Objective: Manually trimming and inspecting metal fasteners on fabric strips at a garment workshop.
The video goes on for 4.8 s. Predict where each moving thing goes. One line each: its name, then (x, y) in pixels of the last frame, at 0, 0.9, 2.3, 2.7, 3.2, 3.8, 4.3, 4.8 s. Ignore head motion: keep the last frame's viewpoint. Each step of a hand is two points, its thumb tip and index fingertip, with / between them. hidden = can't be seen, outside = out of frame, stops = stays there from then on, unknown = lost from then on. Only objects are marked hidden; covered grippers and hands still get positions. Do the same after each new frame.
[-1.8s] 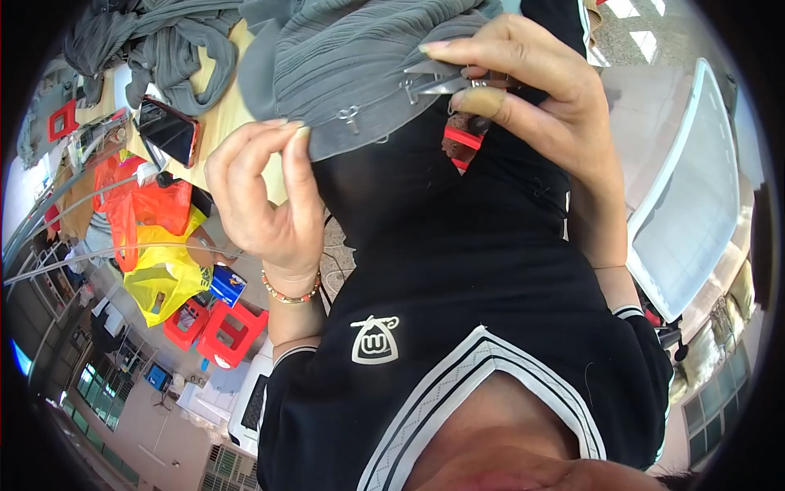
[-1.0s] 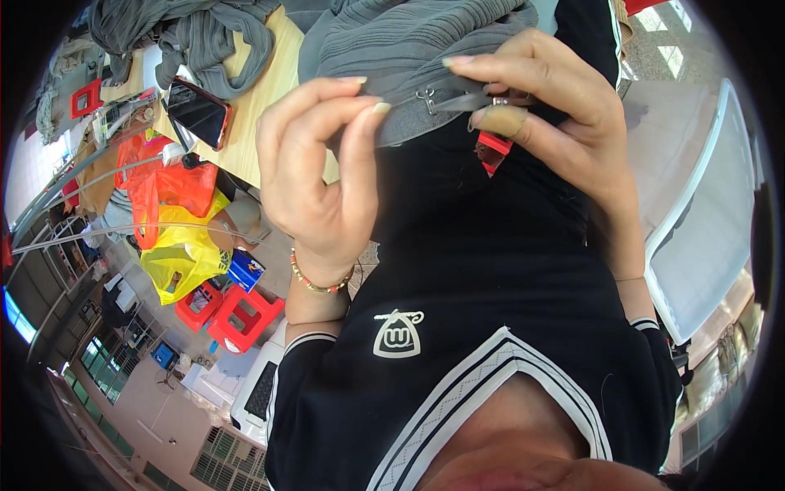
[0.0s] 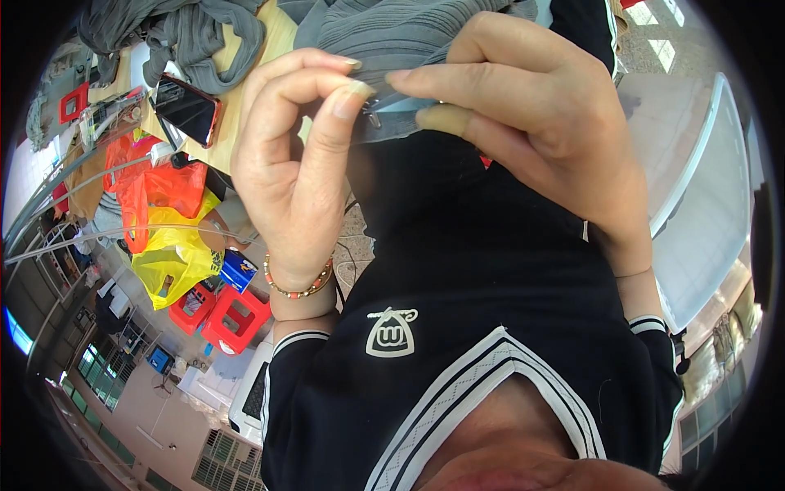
grey pleated garment with metal hooks: (392, 37) (427, 30) (383, 48) (374, 48) (374, 44) (377, 42) (368, 45) (424, 16)
metal thread snips: (423, 102) (493, 76) (485, 79) (452, 88) (439, 89) (442, 83) (415, 93) (536, 41)
left hand: (353, 94)/(349, 87) (362, 69)/(347, 46) (382, 119)/(363, 78) (360, 107)/(350, 94) (359, 108)/(349, 97) (350, 99)/(342, 91) (332, 100)/(316, 92) (419, 100)/(410, 62)
right hand: (462, 112)/(406, 57) (492, 101)/(477, 52) (484, 100)/(451, 41) (459, 112)/(411, 52) (464, 109)/(421, 50) (465, 104)/(437, 52) (464, 105)/(432, 69) (528, 70)/outside

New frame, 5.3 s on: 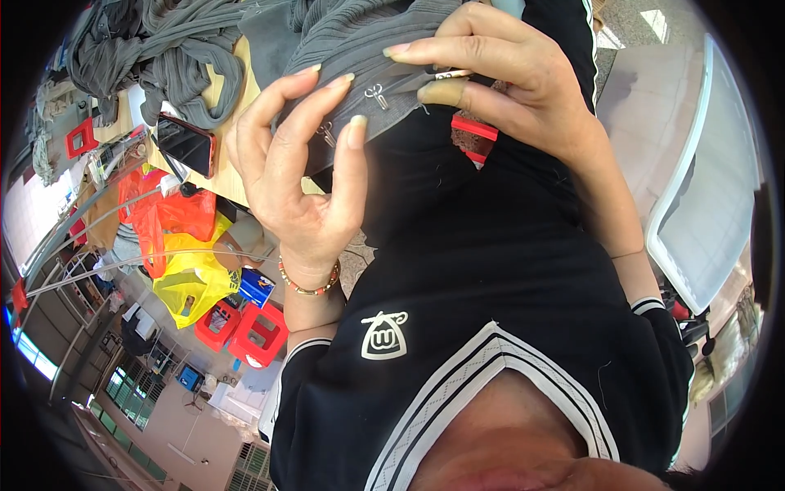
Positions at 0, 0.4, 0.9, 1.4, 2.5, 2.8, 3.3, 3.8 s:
grey pleated garment with metal hooks: (356, 43) (354, 48) (346, 49) (338, 72) (330, 49) (327, 54) (310, 50) (310, 44)
metal thread snips: (442, 76) (428, 82) (421, 85) (464, 41) (401, 81) (386, 83) (369, 78) (382, 72)
left hand: (356, 125)/(343, 85) (350, 123)/(341, 84) (344, 125)/(331, 89) (296, 148)/(277, 140) (318, 110)/(312, 80) (310, 114)/(305, 82) (315, 110)/(309, 78) (313, 111)/(310, 79)
right hand: (440, 96)/(399, 40) (432, 103)/(389, 44) (421, 105)/(386, 69) (451, 67)/(434, 16) (417, 106)/(368, 59) (409, 97)/(357, 54) (388, 79)/(343, 48) (395, 88)/(344, 56)

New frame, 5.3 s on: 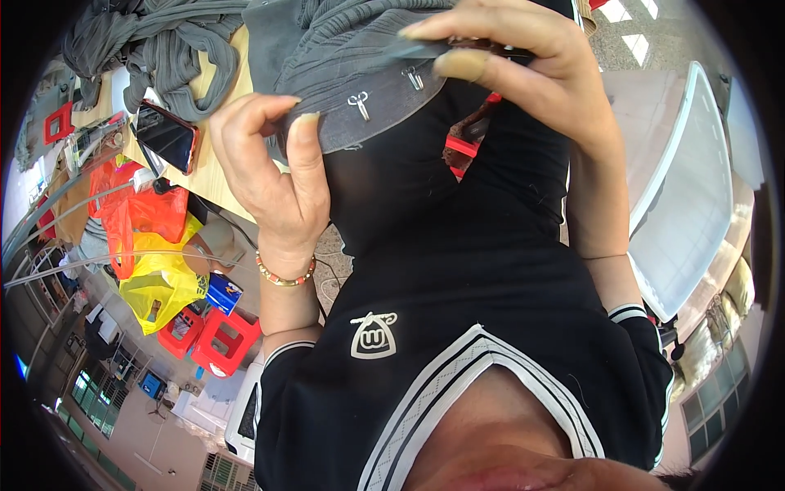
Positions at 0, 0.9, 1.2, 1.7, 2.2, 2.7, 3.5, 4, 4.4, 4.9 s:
grey pleated garment with metal hooks: (343, 59) (339, 45) (340, 45) (338, 42) (334, 48) (345, 54) (349, 106) (356, 102) (366, 83) (371, 77)
metal thread snips: (444, 49) (438, 89) (422, 75) (403, 79) (392, 75) (486, 63) (494, 164) (495, 113) (506, 107) (484, 107)
left hand: (311, 109)/(286, 98) (339, 115)/(326, 89) (330, 105)/(321, 90) (333, 98)/(328, 90) (307, 102)/(305, 95) (344, 146)/(307, 127) (273, 158)/(265, 146) (335, 167)/(320, 156) (390, 157)/(395, 137) (392, 159)/(397, 141)
right hand: (445, 75)/(411, 28) (440, 112)/(408, 75) (436, 96)/(395, 51) (424, 97)/(377, 44) (422, 89)/(386, 47) (435, 97)/(423, 52) (455, 168)/(444, 143) (463, 131)/(449, 79) (472, 128)/(462, 75) (466, 144)/(470, 92)

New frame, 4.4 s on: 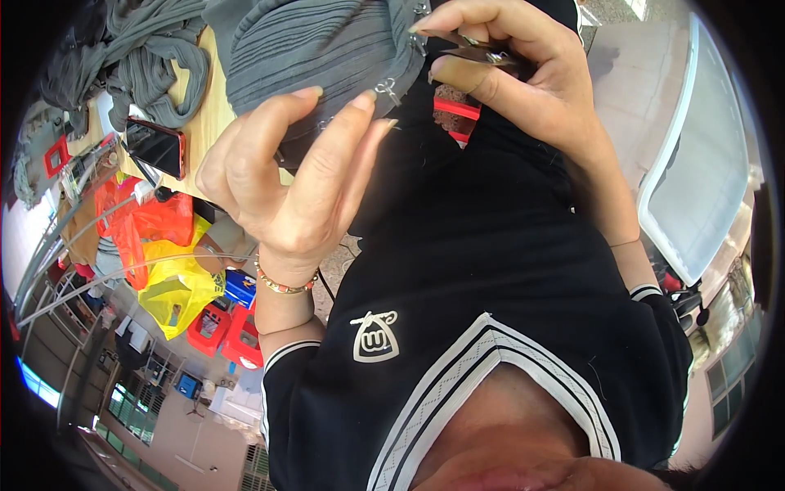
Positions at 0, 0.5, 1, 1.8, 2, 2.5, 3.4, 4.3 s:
grey pleated garment with metal hooks: (319, 55) (318, 47) (325, 43) (324, 48) (322, 42) (328, 42) (333, 26) (299, 30)
metal thread snips: (485, 53) (453, 54) (436, 77) (468, 7) outside outside outside (457, 29)
left hand: (366, 129)/(361, 106) (368, 130)/(365, 110) (354, 116)/(347, 103) (324, 111)/(235, 85) (294, 125)/(216, 92) (279, 119)/(232, 91) (156, 166)/(170, 168) (306, 99)/(286, 74)
right hand: (447, 82)/(427, 26) (443, 101)/(425, 37) (434, 94)/(406, 59) (447, 25)/(437, 3) outside unknown

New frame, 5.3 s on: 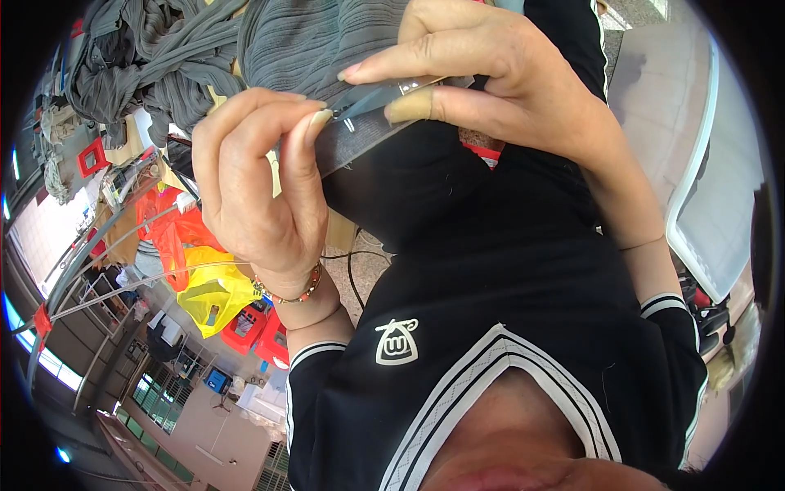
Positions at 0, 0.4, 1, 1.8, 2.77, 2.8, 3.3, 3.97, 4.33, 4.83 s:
grey pleated garment with metal hooks: (319, 55) (316, 53) (371, 48) (357, 50) (334, 89) (334, 90) (333, 90) stops
metal thread snips: (392, 91) (392, 92) (495, 17) (457, 81) (427, 96) (427, 96) (420, 94) (406, 98) (415, 98) (412, 96)
left hand: (317, 106)/(305, 100) (316, 103)/(303, 98) (390, 157)/(338, 144) (337, 143)/(310, 130) (335, 184)/(301, 171) (336, 184)/(301, 170) (333, 183)/(302, 168) (327, 181)/(301, 168) stops
right hand: (407, 104)/(357, 76) (399, 96)/(348, 73) (488, 53)/outside (460, 101)/(428, 65) (445, 112)/(398, 76) (444, 112)/(397, 75) (440, 111)/(387, 79) (427, 119)/(366, 71) (438, 121)/(377, 67) (435, 118)/(374, 64)

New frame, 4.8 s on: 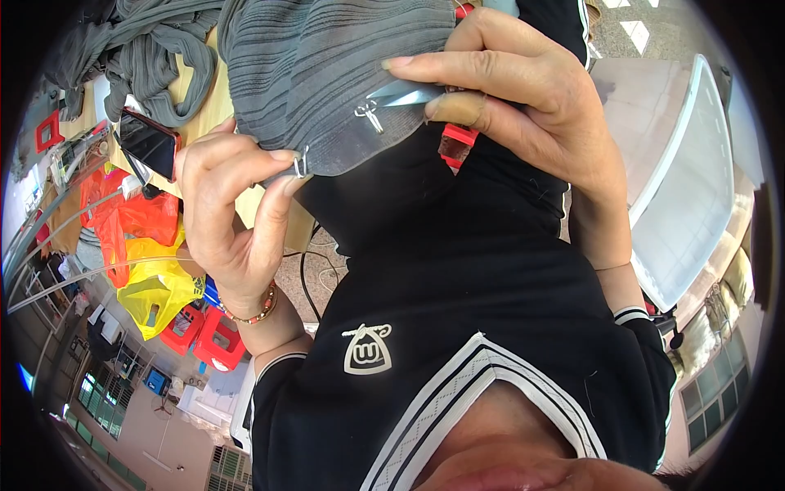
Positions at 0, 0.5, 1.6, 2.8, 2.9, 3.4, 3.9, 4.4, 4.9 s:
grey pleated garment with metal hooks: (331, 74) (332, 75) (325, 77) (324, 55) (328, 45) (352, 27) (324, 26) (320, 19) (323, 10)
metal thread snips: (427, 92) (430, 94) (411, 95) (425, 103) (422, 104) (442, 68) (416, 64) (409, 60) (405, 61)
left hand: (303, 171)/(281, 153) (302, 170)/(279, 155) (305, 185)/(285, 156) (286, 149)/(258, 120) (283, 117)/(273, 84) (315, 74)/(328, 55) (304, 86)/(300, 69) (297, 76)/(287, 67) unknown
right hand: (444, 119)/(394, 49) (446, 122)/(398, 49) (433, 121)/(381, 53) (432, 129)/(389, 71) (437, 128)/(396, 75) (448, 100)/(412, 46) (427, 89)/(380, 20) (428, 86)/(381, 16) (425, 83)/(380, 19)

